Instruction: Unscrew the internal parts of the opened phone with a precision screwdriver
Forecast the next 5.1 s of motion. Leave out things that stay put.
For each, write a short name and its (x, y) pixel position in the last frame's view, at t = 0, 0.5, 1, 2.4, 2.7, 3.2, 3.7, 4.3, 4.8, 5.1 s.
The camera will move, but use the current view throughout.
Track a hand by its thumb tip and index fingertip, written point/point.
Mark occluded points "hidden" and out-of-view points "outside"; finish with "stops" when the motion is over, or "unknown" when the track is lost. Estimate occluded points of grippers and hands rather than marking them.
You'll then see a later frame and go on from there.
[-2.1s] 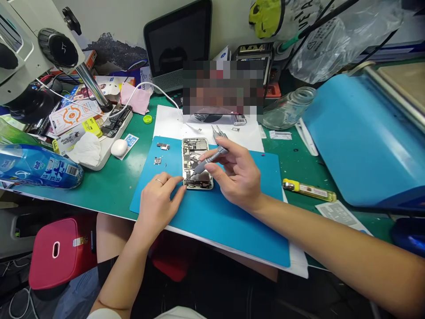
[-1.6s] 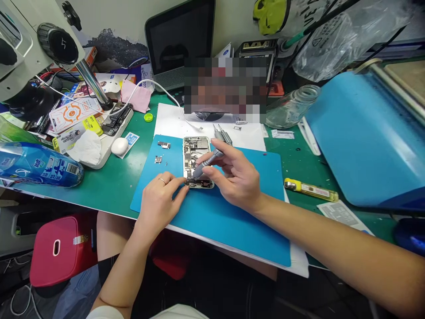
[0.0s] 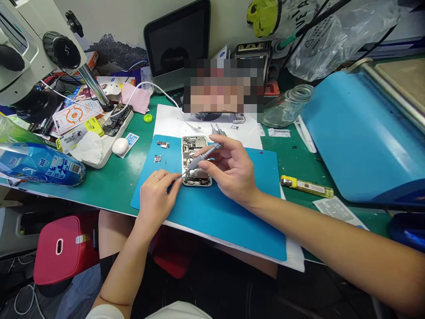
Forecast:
gray precision screwdriver: (203, 158) (201, 158) (201, 158) (201, 160) (213, 153) (202, 165) (199, 165) (197, 167) (193, 172) (193, 173)
left hand: (181, 178)/(182, 176) (181, 178)/(182, 178) (181, 179)/(182, 178) (184, 181)/(182, 173) (187, 185)/(184, 172) stops
right hand: (199, 165)/(207, 140) (199, 166)/(207, 141) (199, 166)/(206, 141) (199, 166)/(212, 138) (213, 158)/(225, 133) (200, 174)/(204, 153) (198, 175)/(200, 155) (196, 176)/(197, 157) (194, 181)/(196, 162) (192, 182)/(193, 164)

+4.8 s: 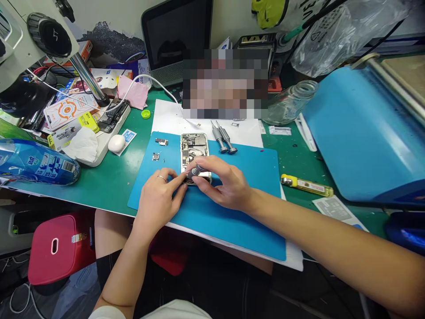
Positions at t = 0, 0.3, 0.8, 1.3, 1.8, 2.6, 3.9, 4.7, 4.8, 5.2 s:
gray precision screwdriver: (194, 172) (193, 173) (193, 172) (193, 172) (199, 168) (204, 159) (204, 159) (204, 160) (204, 158) (203, 162)
right hand: (194, 181)/(197, 162) (192, 182)/(195, 164) (195, 179)/(196, 160) (193, 180)/(196, 163) (196, 178)/(201, 156) (203, 166)/(210, 141) (203, 166)/(209, 141) (201, 167)/(209, 141) (202, 166)/(210, 141) (201, 169)/(206, 147)

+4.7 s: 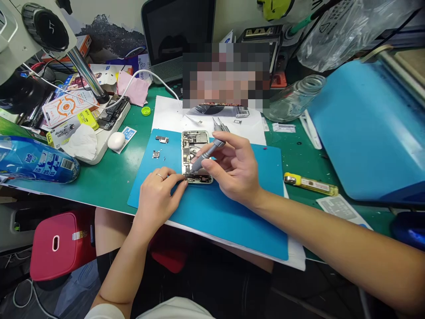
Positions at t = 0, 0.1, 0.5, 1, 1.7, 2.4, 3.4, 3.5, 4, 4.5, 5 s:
gray precision screwdriver: (205, 157) (206, 156) (204, 160) (200, 163) (199, 167) (197, 167) (195, 167) (195, 166) (198, 165) (203, 163) (206, 160)
right hand: (202, 164)/(211, 137) (203, 164)/(212, 137) (202, 167)/(207, 144) (198, 172)/(200, 152) (198, 175)/(199, 156) (196, 175)/(198, 155) (195, 176)/(197, 155) (195, 175)/(197, 154) (196, 176)/(197, 154) (200, 173)/(208, 149) (202, 168)/(211, 141)

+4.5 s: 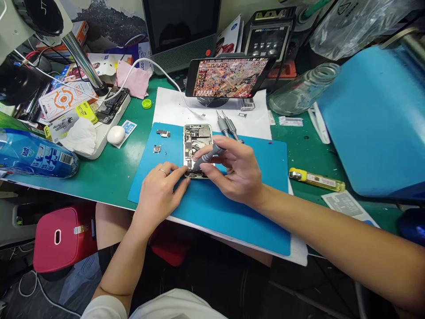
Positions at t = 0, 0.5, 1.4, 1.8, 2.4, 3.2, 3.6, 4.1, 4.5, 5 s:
right hand: (202, 168)/(212, 142) (204, 163)/(216, 134) (205, 163)/(216, 135) (206, 164)/(214, 135) (203, 162)/(211, 133) (200, 166)/(208, 135) (198, 168)/(206, 138) (200, 166)/(206, 137) (203, 163)/(211, 134) (204, 161)/(212, 135)

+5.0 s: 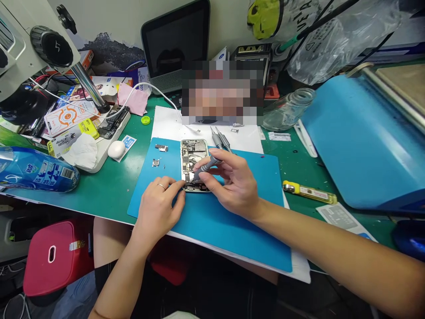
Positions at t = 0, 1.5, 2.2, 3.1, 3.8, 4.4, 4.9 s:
gray precision screwdriver: (205, 168) (201, 172) (204, 171) (202, 175) (199, 177) (196, 179) (194, 182)
right hand: (201, 176)/(208, 154) (197, 181)/(200, 160) (201, 179)/(207, 155) (198, 185)/(204, 164) (200, 185)/(200, 166) (197, 186)/(199, 171) (195, 188)/(194, 174)

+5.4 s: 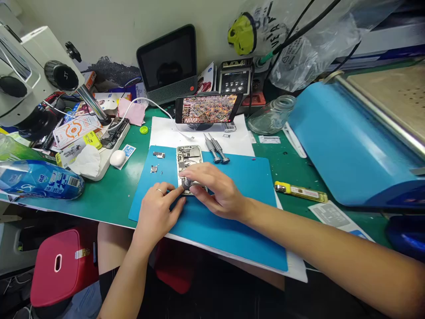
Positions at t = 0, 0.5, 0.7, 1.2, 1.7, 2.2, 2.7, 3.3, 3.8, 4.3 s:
left hand: (183, 197)/(185, 191) (182, 196)/(184, 191) (182, 195)/(184, 192) (183, 197)/(185, 192) (180, 194)/(183, 191) (178, 194)/(183, 189) (178, 194)/(183, 190) (179, 194)/(182, 193) (180, 196)/(183, 194) (177, 196)/(178, 199)

